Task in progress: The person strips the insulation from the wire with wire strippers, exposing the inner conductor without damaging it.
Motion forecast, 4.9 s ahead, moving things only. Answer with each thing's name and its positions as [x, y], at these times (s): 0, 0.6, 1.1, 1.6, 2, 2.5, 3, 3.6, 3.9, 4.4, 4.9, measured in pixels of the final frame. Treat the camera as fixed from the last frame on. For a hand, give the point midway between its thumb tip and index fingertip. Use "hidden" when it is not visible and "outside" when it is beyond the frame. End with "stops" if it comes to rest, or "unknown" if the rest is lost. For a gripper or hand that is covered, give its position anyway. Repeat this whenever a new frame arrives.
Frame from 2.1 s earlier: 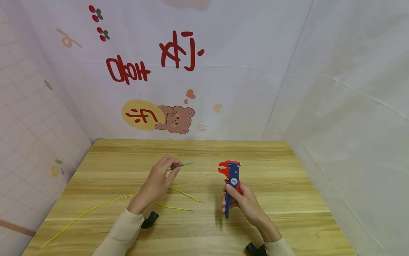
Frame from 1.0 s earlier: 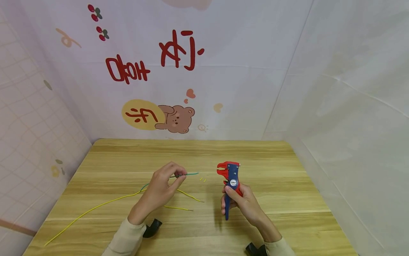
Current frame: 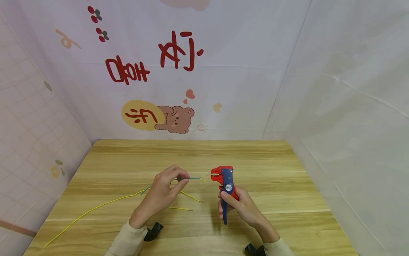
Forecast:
red and blue wire stripper: [228, 187] [223, 191] stops
green wire: [174, 179] [177, 180] [179, 181] [182, 183] stops
left hand: [187, 182] [190, 183] [192, 184] [195, 186] stops
right hand: [220, 198] [216, 202] stops

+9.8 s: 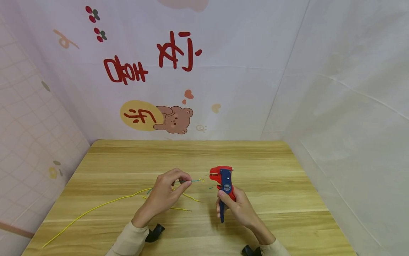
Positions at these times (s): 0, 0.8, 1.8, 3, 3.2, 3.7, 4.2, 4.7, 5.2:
red and blue wire stripper: [226, 187] [226, 185] [243, 177] [260, 171] stops
green wire: [177, 182] [176, 181] [162, 175] [161, 172] [162, 173] [163, 175] stops
left hand: [190, 185] [189, 185] [175, 177] [173, 176] [174, 177] [178, 178] stops
right hand: [218, 197] [216, 199] [234, 187] [254, 181] [257, 181] [258, 182] [259, 181] [259, 182] [260, 178]

